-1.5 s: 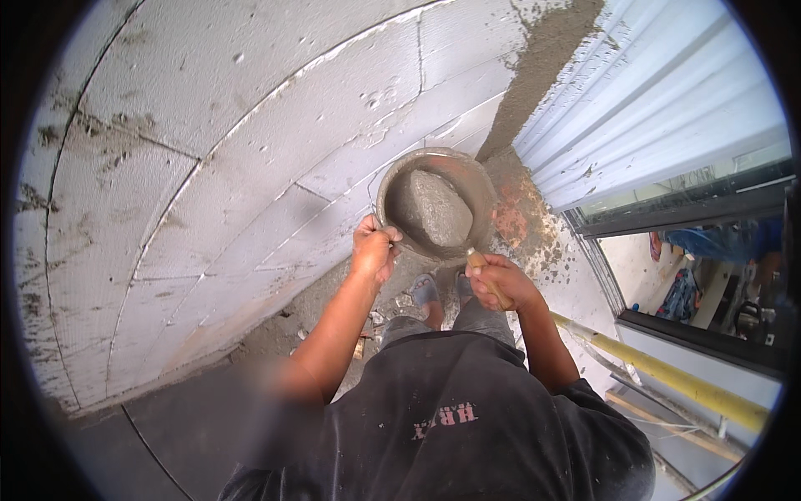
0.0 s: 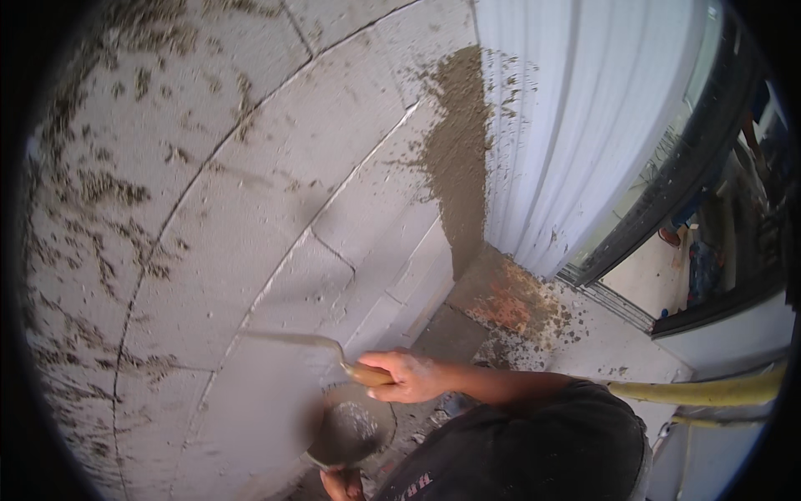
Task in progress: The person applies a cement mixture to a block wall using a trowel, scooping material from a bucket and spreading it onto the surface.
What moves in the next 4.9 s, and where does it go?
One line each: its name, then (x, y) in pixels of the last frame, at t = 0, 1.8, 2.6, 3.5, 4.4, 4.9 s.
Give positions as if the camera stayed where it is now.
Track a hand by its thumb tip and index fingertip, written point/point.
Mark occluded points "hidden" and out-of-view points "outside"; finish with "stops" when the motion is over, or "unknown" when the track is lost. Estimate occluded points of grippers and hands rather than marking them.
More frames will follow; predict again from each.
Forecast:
trowel with wooden handle: (328, 347) (613, 262) (365, 430) (352, 450) (646, 177) (306, 346)
white cement-coated bucket: (349, 426) (336, 458) (337, 448) (324, 431) (324, 445) (318, 447)
left hand: (322, 472)/(323, 468) (321, 488)/(322, 485) (329, 479)/(316, 470) (316, 458)/(305, 459) (314, 479)/(320, 481) (309, 485)/(312, 480)
right hand: (360, 406)/(355, 391) (553, 268)/(563, 264) (388, 440)/(385, 434) (376, 462)/(376, 466) (586, 176)/(597, 170) (339, 399)/(342, 384)

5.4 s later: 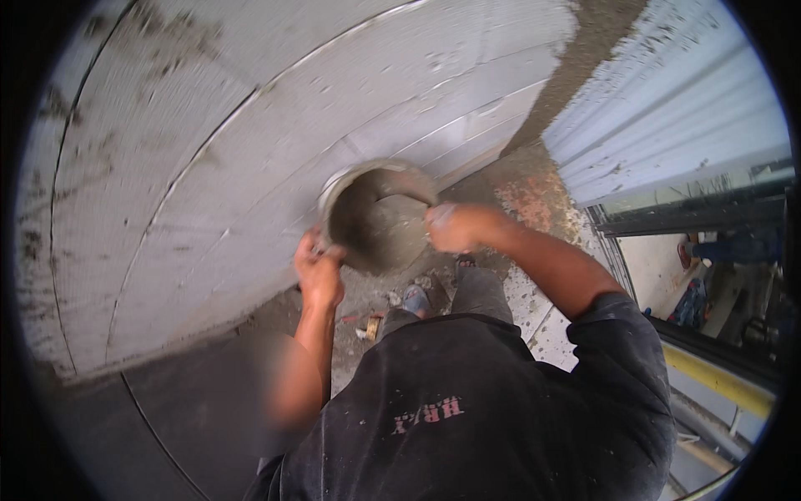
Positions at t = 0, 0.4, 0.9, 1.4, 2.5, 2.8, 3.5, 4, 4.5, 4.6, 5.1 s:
trowel with wooden handle: (413, 207) (379, 256) (440, 242) (772, 178) (386, 220) (358, 274) (512, 171) (729, 195) (342, 288) (351, 280) (341, 309)
white cement-coated bucket: (379, 217) (360, 221) (402, 216) (346, 250) (353, 240) (336, 244) (371, 231) (301, 287) (305, 277) (313, 277) (316, 287)
left hand: (340, 251)/(332, 232) (330, 257)/(318, 255) (360, 251)/(351, 239) (311, 286)/(315, 280) (321, 280)/(302, 254) (310, 285)/(299, 276) (335, 276)/(321, 260) (283, 329)/(285, 319) (283, 318)/(273, 306) (289, 314)/(279, 302) (294, 313)/(288, 305)
right hand: (443, 245)/(445, 241) (410, 278)/(396, 281) (462, 285)/(447, 283) (743, 153)/(749, 156) (413, 266)/(415, 263) (387, 291)/(375, 296) (533, 227)/(513, 202) (703, 146)/(708, 152) (360, 312)/(355, 288) (368, 307)/(367, 292) (356, 321)/(362, 320)

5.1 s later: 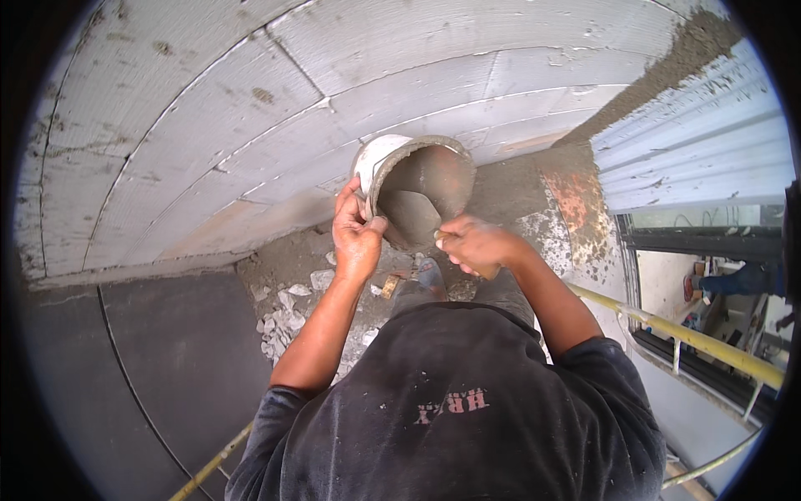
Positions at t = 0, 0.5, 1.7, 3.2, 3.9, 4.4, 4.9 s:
trowel with wooden handle: (428, 228) (463, 194) (648, 13) (436, 228) (667, 167) hidden (505, 190)
white cement-coated bucket: (418, 190) (433, 162) (373, 204) (412, 184) (456, 170) (395, 190) (405, 181)
left hand: (375, 218)/(374, 205) (389, 201)/(380, 186) (357, 253)/(353, 243) (356, 224)/(351, 195) (405, 200)/(396, 180) (363, 233)/(369, 236) (368, 221)/(352, 212)
right hand: (446, 243)/(448, 246) (494, 221)/(469, 221) (634, 54)/(645, 42) (459, 244)/(436, 252) (666, 222)/(658, 188) unknown

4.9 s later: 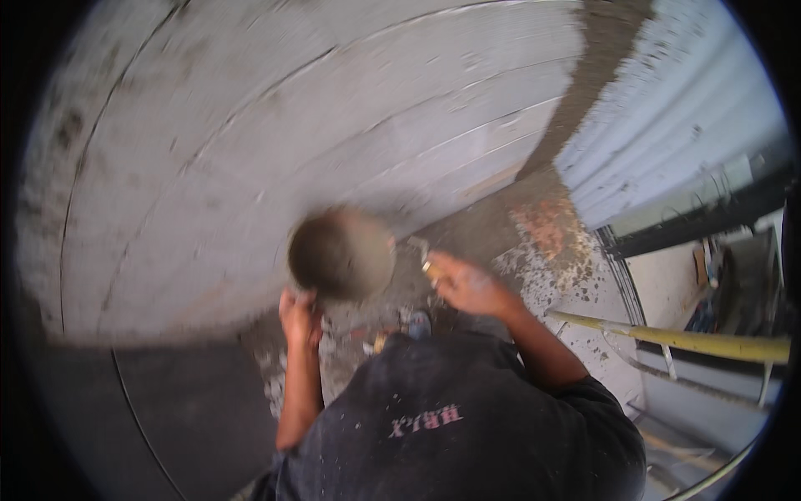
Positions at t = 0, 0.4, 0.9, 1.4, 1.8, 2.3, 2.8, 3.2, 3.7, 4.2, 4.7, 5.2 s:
trowel with wooden handle: (419, 248) (339, 257) (342, 225) (383, 215) (404, 246) (373, 275) (426, 278) (449, 270) (743, 182) hidden (439, 171) (400, 236)
white cement-coated bucket: (340, 254) (325, 229) (335, 230) (350, 232) (369, 227) (364, 238) (399, 244) (419, 232) (338, 263) (345, 261) (354, 260) (367, 209)
left hand: (314, 291)/(301, 285) (293, 271)/(285, 241) (302, 272)/(293, 242) (315, 268)/(310, 241) (328, 262)/(322, 244) (321, 275)/(317, 259) (351, 267)/(337, 265) (371, 253)/(361, 245) (307, 286)/(311, 284) (327, 281)/(333, 283) (322, 304)/(317, 295) (336, 253)/(321, 221)
right hand: (438, 285)/(434, 257) (375, 285)/(366, 269) (384, 267)/(372, 240) (408, 273)/(401, 248) (417, 264)/(415, 249) (412, 292)/(383, 291) (454, 297)/(431, 295) (474, 301)/(447, 297) (722, 208)/(728, 185) unknown

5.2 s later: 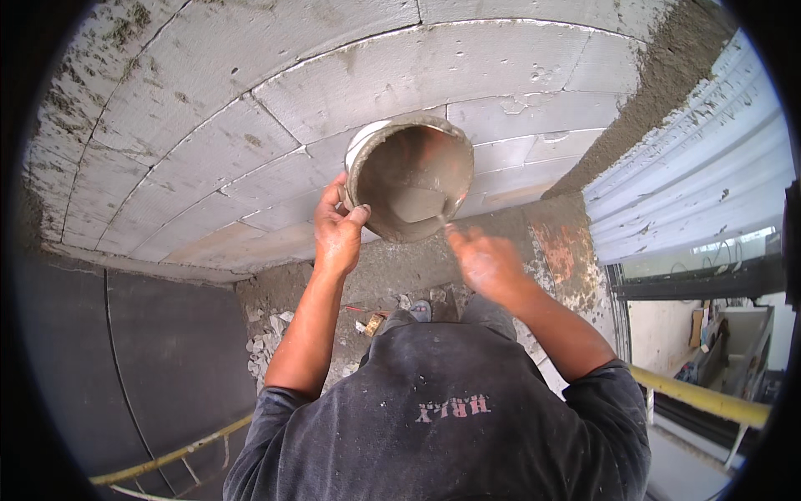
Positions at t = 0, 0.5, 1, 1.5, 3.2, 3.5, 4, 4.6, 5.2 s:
trowel with wooden handle: (434, 212) (428, 241) (446, 241) (581, 211) (553, 280) (467, 389) (388, 422) (369, 409) (417, 450)
white cement-coated bucket: (409, 177) (414, 199) (423, 197) (477, 180) (488, 243) (474, 255) (449, 239) (461, 364) (459, 430)
left hand: (369, 211)/(360, 177) (366, 226)/(354, 226) (369, 213)/(355, 208) (422, 196)/(415, 182) (456, 211)/(454, 212) (459, 212)/(458, 211) (429, 203)/(429, 200) (459, 354)/(460, 350) (369, 311)/(381, 304)
right hand: (466, 249)/(457, 224) (445, 270)/(446, 252) (482, 276)/(464, 265) (604, 263)/(587, 237) (516, 301)/(523, 301) (434, 386)/(436, 391) (369, 417)/(366, 418) (349, 401)/(343, 401) (415, 440)/(414, 441)

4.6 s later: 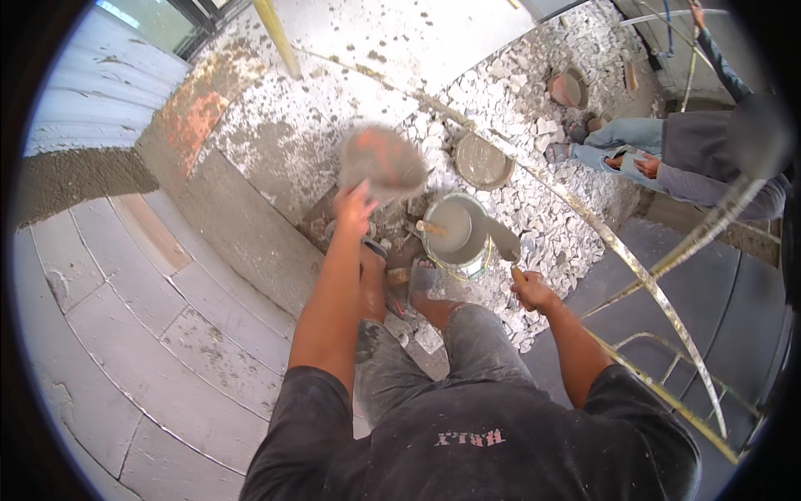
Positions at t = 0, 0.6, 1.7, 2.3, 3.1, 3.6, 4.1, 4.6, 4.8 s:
trowel with wooden handle: (509, 252) (531, 147) (273, 171) (474, 204) (497, 202) (447, 124) (450, 124) (316, 164) (324, 173)
white cement-coated bucket: (382, 164) (478, 112) stops
bucket full of wet cement: (483, 159) (483, 159) (302, 149) (297, 155) stops
green water bucket with yellow handle: (454, 232) (454, 232) (454, 232) (454, 232) (446, 222) (389, 140) (360, 109) stops
left hand: (366, 182)/(362, 179) (382, 330)/(365, 318) (381, 321)/(368, 313) (386, 324)/(373, 314) (394, 318)/(380, 309) (351, 243)/(342, 238) (284, 160)/(284, 165) (337, 248)/(337, 251) (309, 202)/(311, 203)
right hand: (512, 284)/(515, 290) (516, 155)/(517, 155) (308, 166)/(303, 161) (463, 236)/(462, 232) (476, 208)/(477, 212) (426, 129)/(430, 122) (445, 162)/(457, 163) (316, 165)/(323, 161) (356, 110)/(352, 112)

